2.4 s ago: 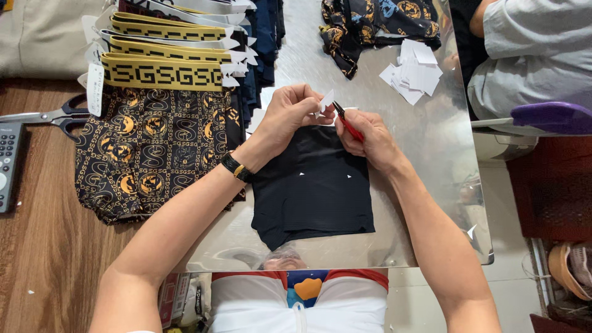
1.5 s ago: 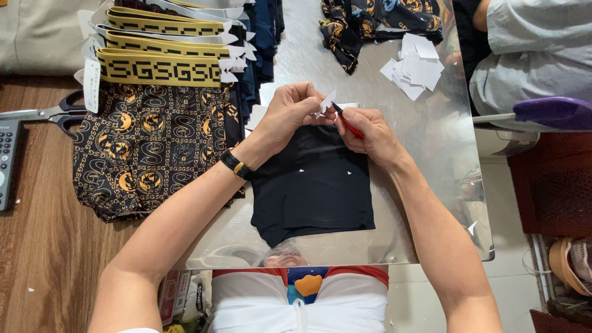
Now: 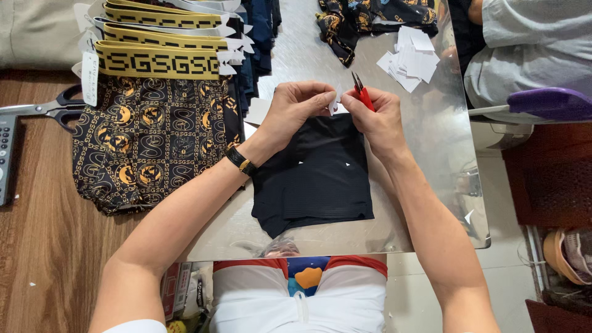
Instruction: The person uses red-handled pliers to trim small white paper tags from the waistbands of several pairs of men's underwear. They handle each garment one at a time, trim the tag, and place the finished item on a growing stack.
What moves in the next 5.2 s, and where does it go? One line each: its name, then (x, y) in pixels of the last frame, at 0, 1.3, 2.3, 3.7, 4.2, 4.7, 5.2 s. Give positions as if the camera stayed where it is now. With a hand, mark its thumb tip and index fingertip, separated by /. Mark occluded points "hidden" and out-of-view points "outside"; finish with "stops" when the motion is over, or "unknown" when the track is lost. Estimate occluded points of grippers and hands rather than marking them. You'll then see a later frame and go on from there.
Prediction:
red-handled thread snips: (364, 94) (323, 183) (430, 125) stops
black boxers with white waistband: (313, 171) (313, 171) (313, 171) (322, 171) (319, 170) (319, 171) (362, 220)
small white paper tag: (335, 102) (327, 109) hidden (356, 105) (356, 102) (355, 105) (440, 158)
left hand: (329, 94)/(336, 94) (327, 101)/(328, 105) (333, 115)/(329, 109) (315, 113)/(315, 91) (314, 114)/(313, 97) (314, 113)/(315, 98) (287, 154)/(286, 141)
right hand: (346, 99)/(342, 102) (332, 194)/(326, 184) (335, 108)/(333, 105) (365, 98)/(361, 99) (356, 102)/(356, 87) (345, 116)/(353, 102) (411, 164)/(437, 135)

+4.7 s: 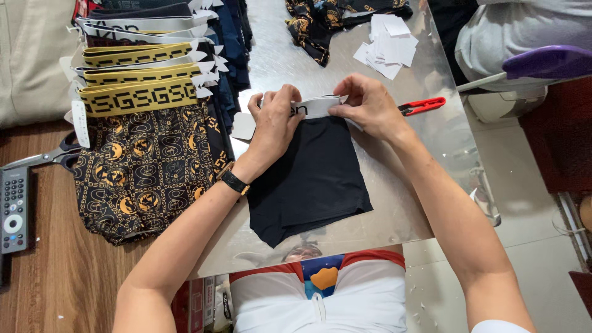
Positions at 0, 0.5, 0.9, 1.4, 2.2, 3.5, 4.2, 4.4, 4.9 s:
black boxers with white waistband: (309, 170) (324, 210) (138, 208) (137, 171) (144, 164) (147, 173) stops
small white paper tag: (340, 99) (415, 139) (194, 93) (199, 96) stops
blue and gold dragon-print boxers: (356, 10) (356, 10) (356, 10) (356, 10) outside (324, 195) (311, 173) (309, 173) (306, 176)
small white paper slip: hidden hidden hidden hidden hidden hidden (380, 51) (355, 51) (309, 94)
left hand: (300, 114)/(298, 99) (263, 159)/(262, 147) (15, 143)/(18, 132) (227, 146)/(208, 122) (242, 163)/(223, 142) (320, 164)/(313, 122) (316, 164)/(307, 115) (316, 163)/(307, 112) (307, 103)/(305, 106)
right hand: (331, 111)/(336, 96) (384, 149)/(403, 117) (185, 123)/(182, 87) outside outside (393, 33)/(400, 31) (390, 44)/(387, 51) (362, 46)/(360, 54) (323, 86)/(322, 81)

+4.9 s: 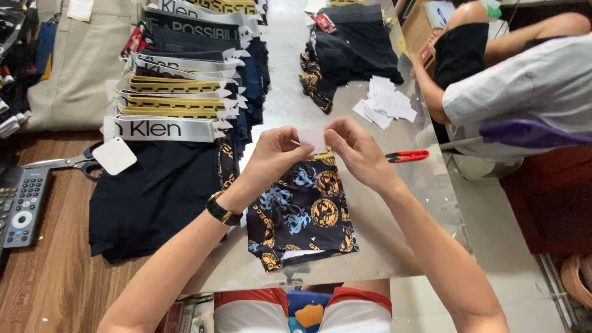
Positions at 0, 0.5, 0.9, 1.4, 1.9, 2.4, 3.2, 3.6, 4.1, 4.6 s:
small white paper slip: (313, 140) (317, 140) (313, 143) (313, 146) (311, 156) (315, 150) (316, 149) stops
left hand: (310, 148)/(308, 149) (310, 142)/(308, 135) (309, 147)/(310, 138) (307, 150)/(308, 144) (301, 154)/(303, 150) (307, 149)/(308, 146) stops
right hand: (325, 135)/(325, 131) (326, 145)/(331, 132) (321, 149)/(317, 137) (318, 148)/(316, 145) (497, 228)/(520, 210) (323, 150)/(320, 145) (328, 143)/(324, 147) (327, 140)/(324, 143) (317, 149)/(317, 144) (333, 136)/(332, 132)

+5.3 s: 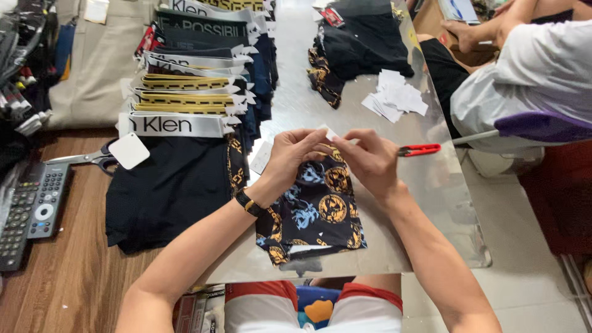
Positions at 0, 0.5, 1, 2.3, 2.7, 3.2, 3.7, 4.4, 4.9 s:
red-handled thread snips: (419, 150) (419, 158) (342, 127) (317, 122) stops
small white paper slip: (328, 133) (325, 120) (310, 114) (308, 103) (309, 104) (309, 105) (311, 107) (312, 114) (313, 115)
left hand: (318, 135)/(325, 137) (318, 125)/(325, 125) (307, 122)/(304, 106) (307, 116)/(304, 103) (307, 116)/(305, 105) (309, 118)/(305, 106) (311, 122)/(309, 110) (308, 117)/(311, 116) (309, 119)/(313, 119)
right hand: (340, 143)/(337, 138) (415, 162)/(422, 151) (349, 121)/(332, 120) (320, 130)/(308, 131) stops

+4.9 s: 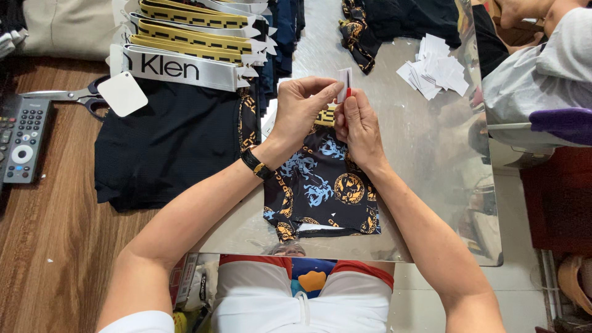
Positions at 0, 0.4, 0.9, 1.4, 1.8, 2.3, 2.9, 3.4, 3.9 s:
red-handled thread snips: (349, 91) (350, 90) outside (352, 97) (349, 106) (350, 104) (352, 105) stops
small white paper slip: (343, 81) (343, 86) (338, 92) (345, 79) (342, 85) (346, 87) (346, 90) (343, 95) (338, 102)
left hand: (337, 86)/(342, 86) (338, 91)/(342, 89) (340, 86)/(343, 86) (339, 81)/(342, 78) (339, 86)/(343, 82) (340, 87)/(344, 84) (341, 87)/(344, 87) (341, 91)/(344, 89) (337, 98)/(338, 96)
right hand: (351, 100)/(336, 103) (353, 98)/(338, 103) outside (359, 95)/(341, 92) (355, 104)/(337, 103) (354, 104)/(335, 106) (358, 105)/(339, 108) (359, 107)/(341, 115) (357, 108)/(342, 120)

